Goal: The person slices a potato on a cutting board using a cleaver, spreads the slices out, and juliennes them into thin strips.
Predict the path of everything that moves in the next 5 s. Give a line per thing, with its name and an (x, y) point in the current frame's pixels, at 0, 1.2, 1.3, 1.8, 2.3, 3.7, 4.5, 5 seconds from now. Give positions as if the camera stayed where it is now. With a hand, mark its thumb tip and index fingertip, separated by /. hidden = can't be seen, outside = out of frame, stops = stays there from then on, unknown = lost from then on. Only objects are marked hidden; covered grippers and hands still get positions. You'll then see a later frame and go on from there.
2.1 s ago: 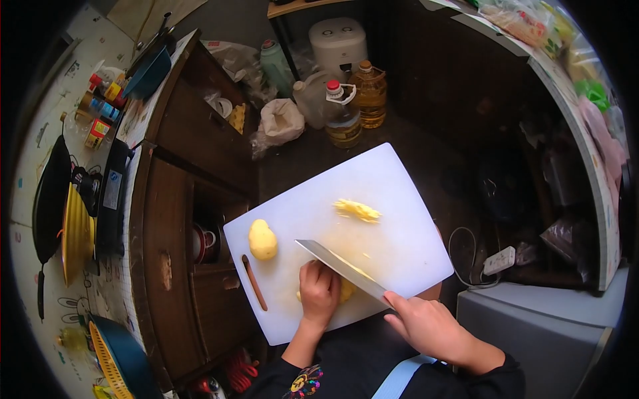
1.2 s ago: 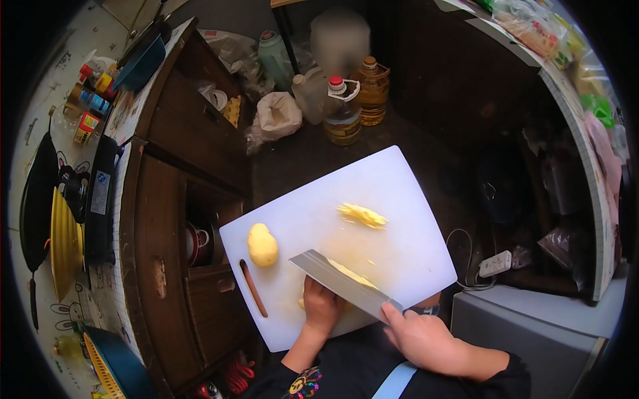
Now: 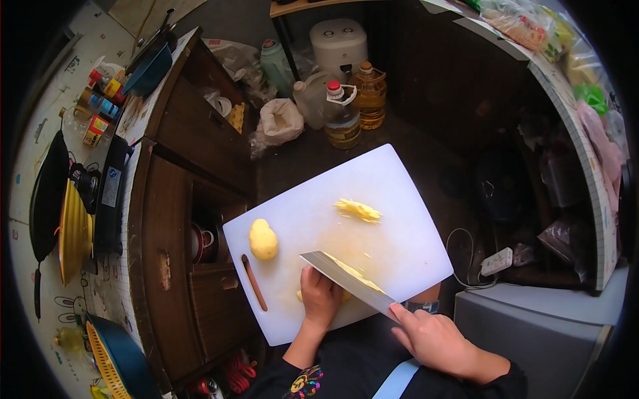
steel cleaver with wooden handle: (351, 283) (352, 261) (352, 261) (352, 263) (355, 263) (346, 282) (342, 268) (345, 285)
stack of potato slices: (338, 293) (336, 281) (336, 281) (339, 276) (339, 280) (333, 292) (336, 287) (336, 294)
left hand: (334, 276)/(335, 265) (324, 262)/(317, 245) (324, 261)/(318, 244) (351, 279)/(330, 253) (360, 281)/(344, 261) (337, 280)/(335, 267) stops
right hand: (394, 334)/(396, 307) (392, 304)/(392, 286) (392, 305)/(393, 286) (394, 313)/(395, 293) (396, 313)/(397, 294) (386, 331)/(390, 308) (384, 317)/(386, 293) (387, 337)/(390, 312)

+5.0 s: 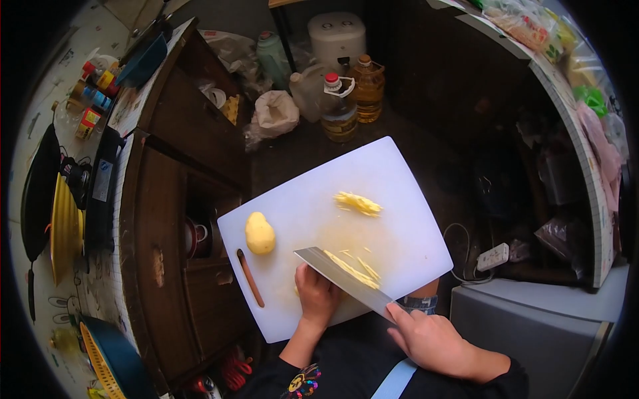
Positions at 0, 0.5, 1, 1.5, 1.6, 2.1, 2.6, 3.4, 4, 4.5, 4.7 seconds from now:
steel cleaver with wooden handle: (346, 280) (337, 269) (336, 264) (347, 282) (348, 282) (346, 279) (329, 262) (330, 269) (336, 277) (344, 283) (344, 280)
left hand: (334, 276)/(332, 263) (334, 276)/(334, 262) (335, 273)/(332, 264) (334, 275)/(331, 263) (334, 276)/(332, 263) (334, 276)/(332, 263) (315, 286)/(310, 271) (324, 281)/(323, 274) (332, 276)/(331, 263) stops
right hand: (390, 333)/(393, 307) (378, 316)/(381, 294) (381, 310)/(382, 289) (392, 333)/(393, 307) (393, 336)/(394, 309) (389, 329)/(392, 306) (372, 307)/(373, 286) (374, 315)/(374, 295) (385, 331)/(382, 302) (390, 335)/(389, 309) (390, 332)/(388, 304)

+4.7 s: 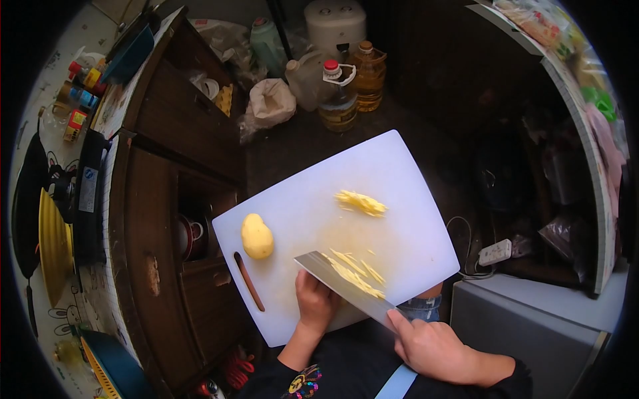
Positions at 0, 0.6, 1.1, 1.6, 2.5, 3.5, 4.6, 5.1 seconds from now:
steel cleaver with wooden handle: (348, 287) (326, 271) (345, 283) (351, 289) (358, 267) (381, 248) (379, 259) (377, 271)
stack of potato slices: hidden (336, 299) (341, 297) (339, 300) (341, 290) (346, 309) stops
bunch of julienned potato strips: (355, 272) (355, 272) (355, 272) (355, 272) (359, 270) (369, 225) (369, 211) (365, 214)
left hand: (336, 281)/(333, 268) (336, 279)/(332, 267) (333, 279)/(333, 271) (333, 280)/(333, 269) (334, 275)/(334, 271) (357, 258)/(362, 250) (384, 240)/(393, 227) (310, 233)/(316, 223)
right hand: (396, 341)/(394, 312) (374, 318)/(371, 292) (396, 335)/(395, 309) (398, 340)/(399, 316) (416, 298)/(405, 287) (426, 265)/(415, 254) (423, 267)/(412, 257) (428, 285)/(421, 274)

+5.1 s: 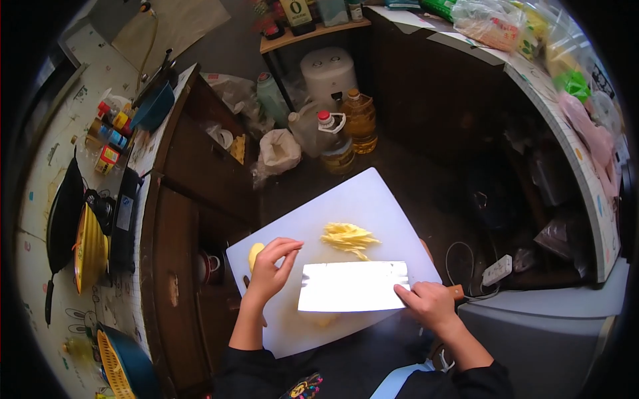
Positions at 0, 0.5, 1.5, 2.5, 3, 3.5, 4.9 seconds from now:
steel cleaver with wooden handle: (357, 286) (349, 287) (336, 308) (324, 292) (333, 307) (326, 300) (334, 310)
stack of potato slices: (321, 318) (320, 298) hidden hidden hidden hidden hidden
left hand: (297, 252)/(301, 244) (323, 299)/(321, 294) (328, 304)/(325, 290) (323, 303)/(320, 290) (325, 302)/(319, 288) (326, 304)/(322, 291) (323, 300)/(317, 287)
right hand: (407, 298)/(397, 287) (393, 327)/(388, 307) (374, 355)/(371, 326) (364, 334)/(363, 308) (374, 356)/(372, 326) (367, 339)/(364, 314) (377, 355)/(377, 327)

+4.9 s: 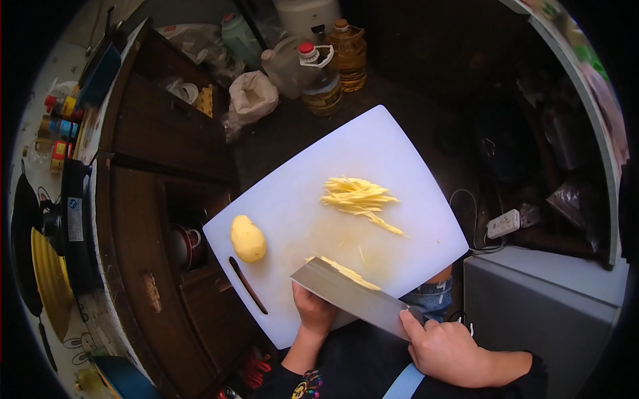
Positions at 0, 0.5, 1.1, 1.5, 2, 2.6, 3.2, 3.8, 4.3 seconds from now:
steel cleaver with wooden handle: (352, 296) (324, 277) (346, 265) (348, 295) (346, 293) (320, 276) (346, 289) (348, 296) (340, 286)
stack of potato slices: hidden hidden (336, 283) hidden hidden hidden (337, 303) hidden hidden
right hand: (410, 347)/(407, 313) (382, 327)/(378, 292) (404, 317)/(400, 289) (408, 343)/(407, 314) (408, 338)/(407, 312) (379, 321)/(380, 297) (407, 337)/(408, 315) (409, 340)/(410, 318) (402, 329)/(403, 308)

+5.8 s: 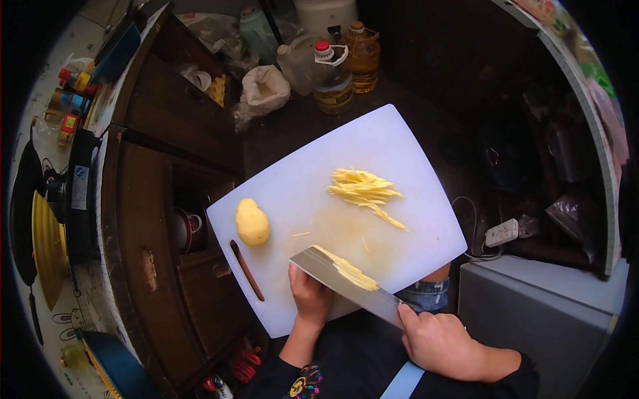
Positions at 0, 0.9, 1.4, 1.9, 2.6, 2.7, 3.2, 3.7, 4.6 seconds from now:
steel cleaver with wooden handle: (347, 285) (321, 266) (348, 267) (348, 286) (329, 271) (324, 269) (341, 271) (346, 286) (324, 270)
right hand: (405, 333)/(409, 310) (378, 314)/(382, 292) (404, 316)/(406, 302) (404, 335)/(410, 316) (387, 315)/(394, 307) (381, 311)/(389, 304) (398, 314)/(402, 302) (403, 334)/(408, 318) (379, 318)/(385, 297)

